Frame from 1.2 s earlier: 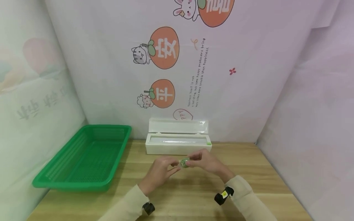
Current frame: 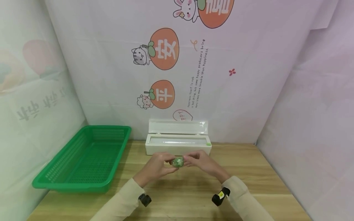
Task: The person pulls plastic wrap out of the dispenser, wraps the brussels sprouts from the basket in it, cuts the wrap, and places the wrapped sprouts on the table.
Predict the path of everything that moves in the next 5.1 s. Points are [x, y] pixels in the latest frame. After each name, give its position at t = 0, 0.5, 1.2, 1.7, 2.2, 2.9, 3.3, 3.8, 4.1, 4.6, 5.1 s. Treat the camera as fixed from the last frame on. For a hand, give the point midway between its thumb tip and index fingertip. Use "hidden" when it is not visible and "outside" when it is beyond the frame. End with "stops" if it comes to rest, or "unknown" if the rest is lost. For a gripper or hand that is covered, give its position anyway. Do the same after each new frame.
brussels sprout in plastic wrap: [178, 161] [179, 164] [173, 165] [174, 166] [176, 169] [179, 172] [182, 172] [184, 171] [191, 173] [215, 182] [227, 190]
left hand: [183, 165] [182, 166] [174, 166] [175, 167] [179, 169] [183, 170] [187, 174] [189, 172] [196, 174] [218, 184] [231, 193]
right hand: [186, 158] [186, 167] [187, 164] [184, 167] [183, 170] [183, 171] [184, 173] [188, 174] [194, 175] [220, 184] [231, 194]

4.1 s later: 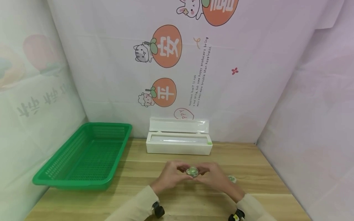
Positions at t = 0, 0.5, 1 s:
brussels sprout in plastic wrap: [192, 172] [217, 181] [228, 190]
left hand: [197, 173] [219, 183] [232, 192]
right hand: [195, 174] [221, 184] [232, 193]

